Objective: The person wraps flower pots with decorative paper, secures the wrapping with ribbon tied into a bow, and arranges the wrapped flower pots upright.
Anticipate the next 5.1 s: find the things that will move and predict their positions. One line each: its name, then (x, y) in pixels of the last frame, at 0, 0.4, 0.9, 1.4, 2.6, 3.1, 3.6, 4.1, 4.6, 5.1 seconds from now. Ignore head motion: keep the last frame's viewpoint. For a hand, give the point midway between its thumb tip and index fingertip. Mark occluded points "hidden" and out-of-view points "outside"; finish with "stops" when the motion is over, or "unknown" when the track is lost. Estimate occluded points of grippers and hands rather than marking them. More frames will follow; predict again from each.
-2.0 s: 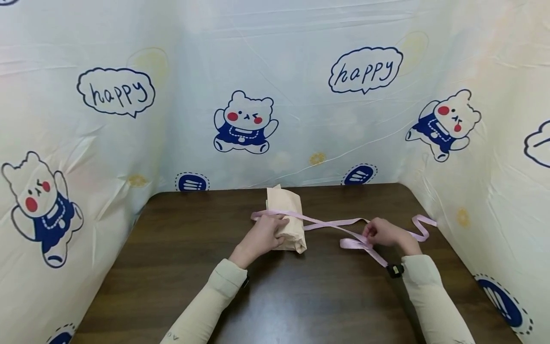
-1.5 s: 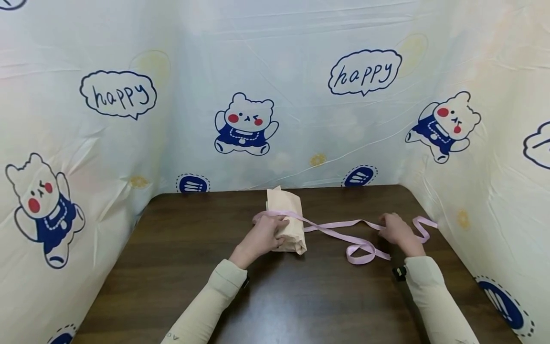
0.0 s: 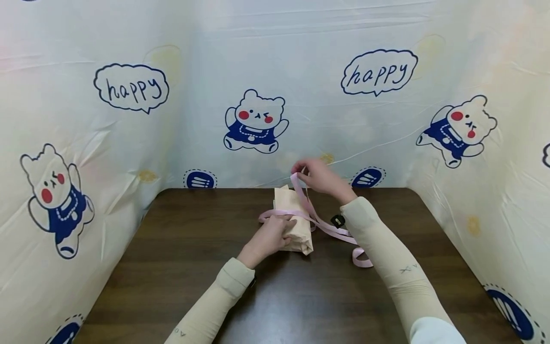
left hand: (286, 233) (287, 233) (286, 234) (287, 231) (241, 234) (206, 220) (200, 210) (283, 225) (288, 226) (287, 228)
right hand: (287, 176) (264, 173) (273, 190) (287, 226) (285, 238) (285, 238) (285, 238) (283, 235) (298, 221) (307, 222)

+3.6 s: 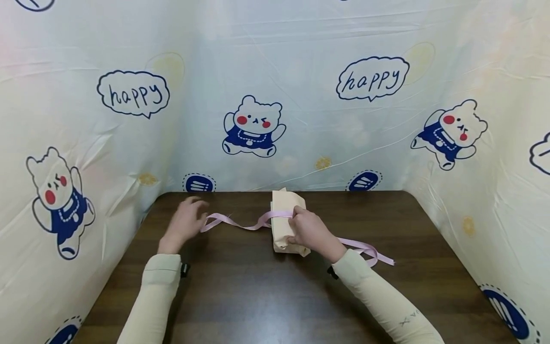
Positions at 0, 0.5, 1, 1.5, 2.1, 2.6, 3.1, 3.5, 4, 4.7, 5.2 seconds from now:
pink satin ribbon: (283, 214) (290, 215) stops
left hand: (199, 211) (280, 226) stops
right hand: (282, 238) (280, 236) (295, 221) (304, 222) (317, 222) (313, 220) (314, 216) (300, 216) (294, 214) (289, 209) (291, 210)

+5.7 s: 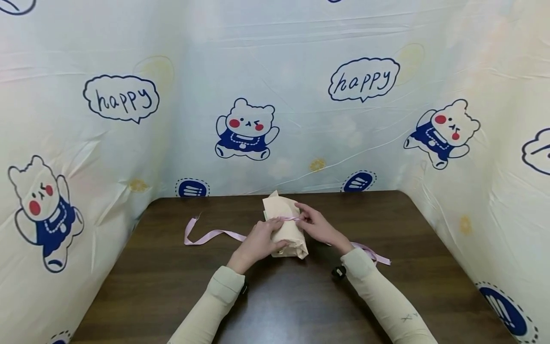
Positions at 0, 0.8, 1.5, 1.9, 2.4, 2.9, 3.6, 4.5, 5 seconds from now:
left hand: (280, 233) (279, 232) (281, 235) (279, 234) (279, 235) (278, 235) (277, 233) (257, 227) (251, 234)
right hand: (288, 213) (292, 215) (314, 228) (336, 226) (367, 229) (367, 237) (294, 230) (295, 233) (300, 234)

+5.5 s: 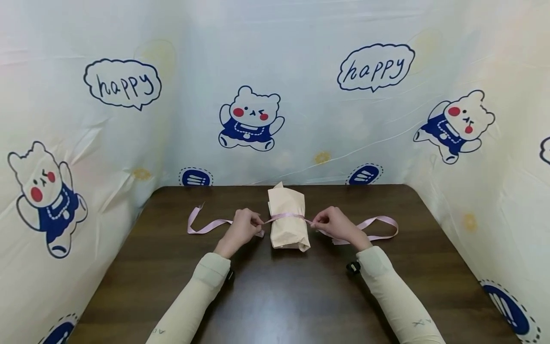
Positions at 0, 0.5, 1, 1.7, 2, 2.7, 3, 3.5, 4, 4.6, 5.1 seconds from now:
pink satin ribbon: (287, 216) (285, 215) (286, 213) (289, 211) (289, 210) (290, 211) (291, 211) (291, 210) (291, 208) stops
left hand: (254, 226) (251, 227) (246, 228) (244, 201) (255, 191) (263, 186) (265, 187) (271, 187) (279, 195) (283, 193) (283, 198)
right hand: (304, 227) (303, 225) (305, 223) (305, 223) (306, 222) (312, 226) (314, 220) (303, 203) (290, 192) (279, 196) (289, 211)

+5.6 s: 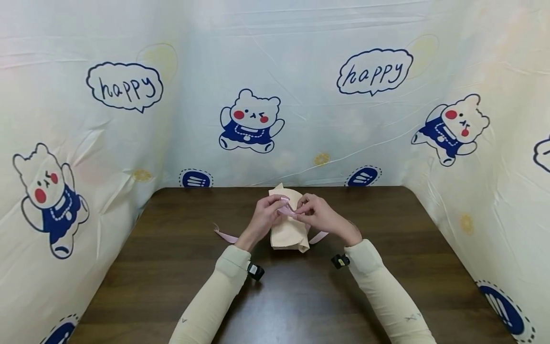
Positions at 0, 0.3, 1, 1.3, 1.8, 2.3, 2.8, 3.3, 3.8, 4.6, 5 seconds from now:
left hand: (279, 202) (280, 199) (281, 200) (278, 199) (274, 198) (268, 203) (255, 207) (246, 215) (240, 216) (239, 222) (240, 223)
right hand: (286, 218) (283, 216) (281, 202) (284, 204) (288, 207) (295, 204) (301, 211) (305, 218) (308, 221) (315, 224) (315, 226)

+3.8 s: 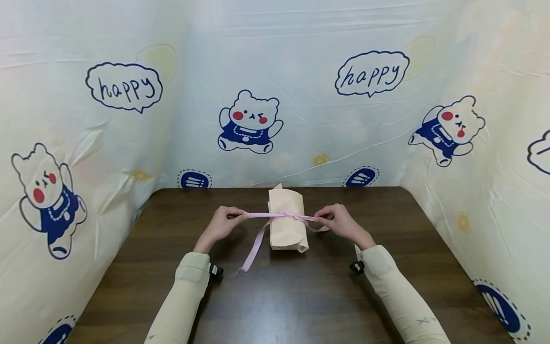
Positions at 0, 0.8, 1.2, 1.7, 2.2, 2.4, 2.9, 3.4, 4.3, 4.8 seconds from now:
flower pot wrapped in peach paper: (288, 220) (288, 220) (288, 220) (288, 220) (288, 220) (287, 220) (286, 220) (286, 219) (285, 207) (285, 206)
left hand: (239, 217) (238, 222) (239, 224) (244, 223) (257, 226) (262, 229) (261, 231) (260, 231) (266, 222) (264, 220)
right hand: (306, 221) (313, 224) (314, 226) (305, 218) (297, 226) (294, 227) (288, 227) (290, 227) (286, 219) (285, 221)

